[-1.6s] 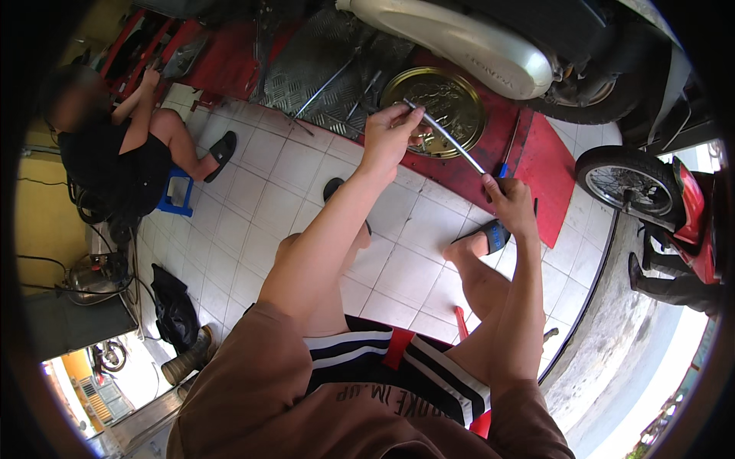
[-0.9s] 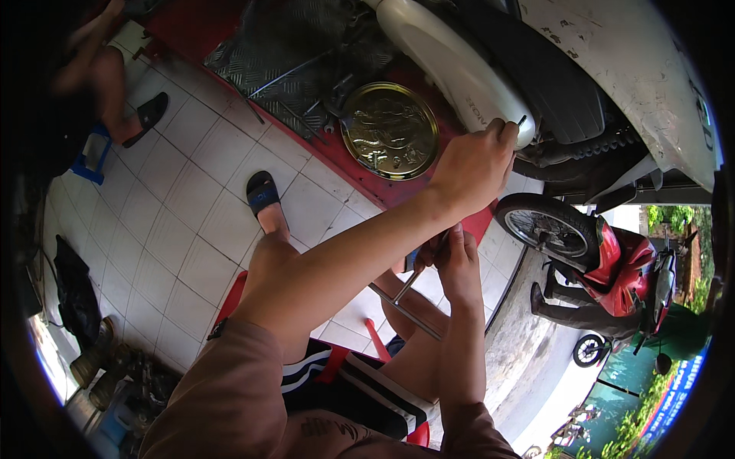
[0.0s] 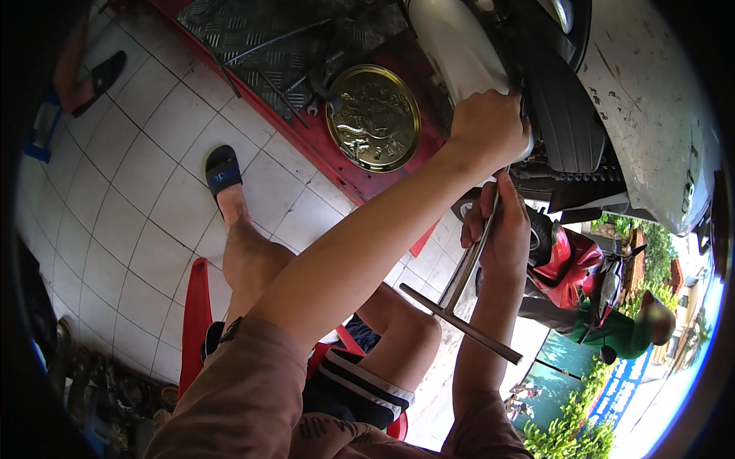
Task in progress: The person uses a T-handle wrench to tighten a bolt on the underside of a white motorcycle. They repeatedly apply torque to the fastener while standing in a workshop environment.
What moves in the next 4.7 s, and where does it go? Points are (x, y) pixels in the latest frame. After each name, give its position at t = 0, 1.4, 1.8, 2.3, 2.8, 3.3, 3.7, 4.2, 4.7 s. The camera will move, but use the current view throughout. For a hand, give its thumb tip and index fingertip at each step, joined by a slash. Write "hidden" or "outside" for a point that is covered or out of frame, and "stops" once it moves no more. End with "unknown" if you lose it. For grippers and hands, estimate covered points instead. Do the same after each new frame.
steel T-handle socket wrench: (482, 235) (481, 206) (481, 198) (476, 188) (456, 182) (492, 183) (463, 155) (480, 180) (462, 161)
left hand: (522, 121)/(513, 94) (484, 188)/(434, 224) (432, 257)/(396, 248) (369, 235)/(338, 232) (352, 220)/(327, 204) (434, 310)/(460, 279) (383, 283)/(392, 237) (402, 309)/(419, 259) (361, 294)/(383, 239)
right hand: (511, 170)/(491, 210) (506, 160)/(485, 186) (509, 143)/(497, 167) (506, 135)/(498, 160) (399, 229)/(391, 227) (407, 217)/(385, 221) (409, 194)/(392, 215) (439, 213)/(408, 203) (439, 194)/(404, 176)

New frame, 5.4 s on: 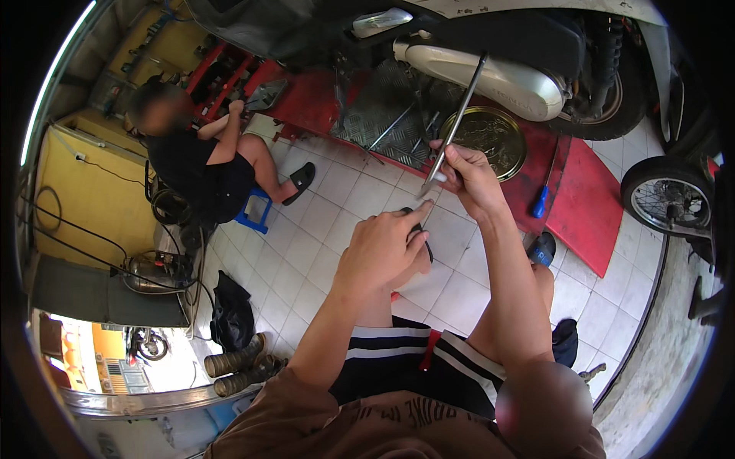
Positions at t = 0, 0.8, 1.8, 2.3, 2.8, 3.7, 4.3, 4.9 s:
left hand: (423, 232)/(428, 190) (456, 246)/(454, 207) (453, 217)/(447, 194) (441, 203)/(463, 185) (455, 203)/(442, 197) (421, 185)/(447, 195) (442, 184)/(439, 164) (415, 181)/(428, 218)
right hand: (449, 145)/(431, 147) (465, 138)/(444, 138) (470, 132)/(450, 133) (464, 132)/(446, 135) (464, 130)/(452, 135) (457, 147)/(444, 155) (468, 152)/(454, 159) (462, 154)/(461, 168)

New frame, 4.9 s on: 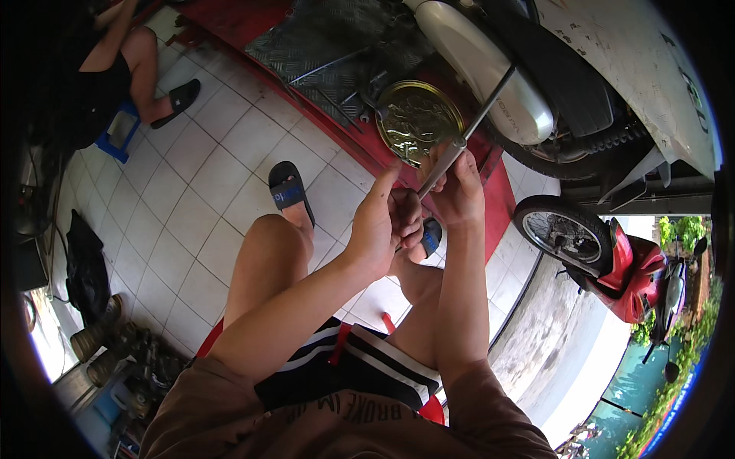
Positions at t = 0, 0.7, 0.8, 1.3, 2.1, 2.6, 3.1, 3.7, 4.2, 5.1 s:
steel T-handle socket wrench: (473, 124) (461, 119) (461, 116) (463, 119) (461, 125) (419, 152) (475, 197) (478, 186) (452, 161) (450, 159)
small metal bolt: hidden hidden hidden hidden hidden hidden hidden (412, 118) (398, 84) (402, 76)
left hand: (392, 161)/(399, 215) (413, 176)/(430, 150) (421, 204)/(454, 187) (422, 169)/(433, 176) (422, 175)/(432, 189) (393, 300)/(389, 293) (398, 151)/(384, 143) (416, 109)/(413, 116) (399, 86)/(403, 89) (412, 89)/(412, 92)
right hand: (467, 154)/(446, 164) (433, 151)/(412, 140) (432, 147)/(411, 137) (442, 143)/(419, 127) (465, 133)/(439, 131) (414, 183)/(412, 198) (474, 209)/(475, 209) (487, 197)/(484, 209) (471, 182)/(472, 197) (465, 183)/(462, 193)

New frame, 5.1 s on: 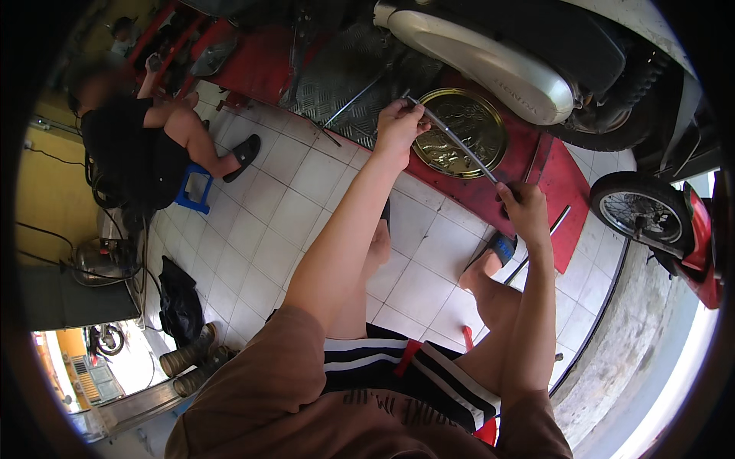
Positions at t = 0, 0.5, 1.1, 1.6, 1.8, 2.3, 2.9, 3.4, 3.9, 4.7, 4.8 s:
steel T-handle socket wrench: (478, 163) (451, 172) (452, 178) (451, 133) (446, 128) (423, 109) (342, 91) (354, 92) (348, 88) (373, 89) (356, 91)
small metal bolt: (407, 94) (409, 83) (447, 63) hidden hidden hidden hidden hidden hidden hidden hidden
left hand: (420, 103)/(422, 106) (417, 95)/(411, 91) (459, 94)/(446, 71) (459, 23)/(453, 13) (462, 24)/(457, 13) (425, 26)/(432, 42) (307, 131)/(308, 111) (327, 176)/(323, 143) (331, 192)/(321, 133) (336, 196)/(329, 161) (327, 184)/(313, 145)
right hand: (499, 185)/(503, 195) (461, 195)/(455, 205) (456, 227)/(435, 191) (421, 132)/(423, 96) (416, 133)/(424, 98) (385, 140)/(382, 157) (334, 142)/(337, 151) (349, 117)/(339, 115) (361, 107)/(343, 111) (371, 105)/(354, 111) (367, 104)/(350, 110)

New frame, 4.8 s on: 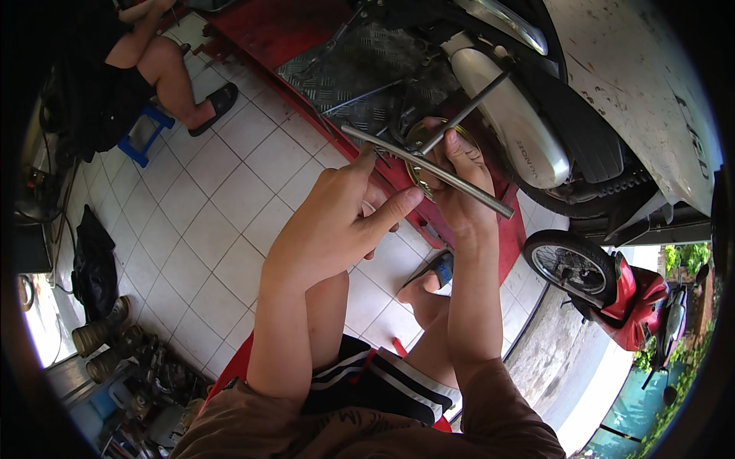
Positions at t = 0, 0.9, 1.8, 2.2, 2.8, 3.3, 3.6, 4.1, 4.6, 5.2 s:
steel T-handle socket wrench: (458, 117) (465, 119) (471, 125) (481, 124) (484, 125) (468, 118) (478, 120) (468, 127) (476, 126) (461, 113)
left hand: (410, 196)/(384, 144) (425, 220)/(407, 150) (454, 225)/(428, 129) (466, 236)/(434, 131) (486, 266)/(478, 166) (479, 212)/(428, 147) (478, 227)/(439, 126) (485, 268)/(482, 230) (450, 213)/(418, 167) (422, 180)/(401, 106)
right hand: (452, 130)/(425, 124) (463, 127)/(437, 118) (475, 130)/(448, 119) (486, 131)/(459, 119) (488, 127)/(459, 117) (472, 127)/(443, 118) (472, 138)/(441, 141) (447, 152)/(419, 157) (474, 148)/(443, 143) (446, 128)/(418, 132)

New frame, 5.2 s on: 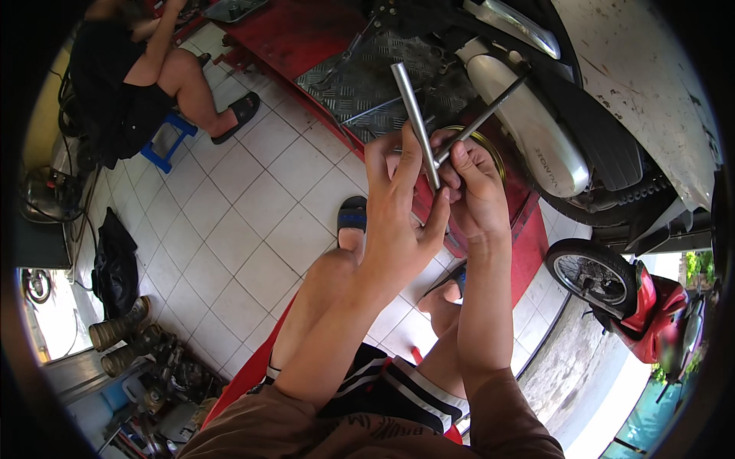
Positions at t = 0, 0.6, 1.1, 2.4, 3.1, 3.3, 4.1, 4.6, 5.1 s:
steel T-handle socket wrench: (474, 123) (480, 152) (463, 217) (503, 228) (497, 219) (493, 212) (482, 192) (466, 193) (453, 193)
small metal bolt: hidden hidden hidden hidden (434, 136) (414, 120) (422, 107) (415, 101) (453, 82)
left hand: (436, 192)/(413, 118) (396, 160)/(395, 134) (447, 196)/(422, 163) (439, 196)/(435, 182) (426, 140)/(432, 137) (415, 122)/(418, 118) (431, 114)/(432, 109) (423, 107)/(420, 107) (456, 118)/(445, 93)
right hand: (460, 139)/(432, 143) (454, 195)/(447, 203) (470, 239)/(463, 243) (511, 237)/(507, 246) (506, 235)/(505, 242) (506, 226)/(507, 237) (497, 216)/(499, 225) (478, 217)/(476, 226) (448, 220)/(439, 212)

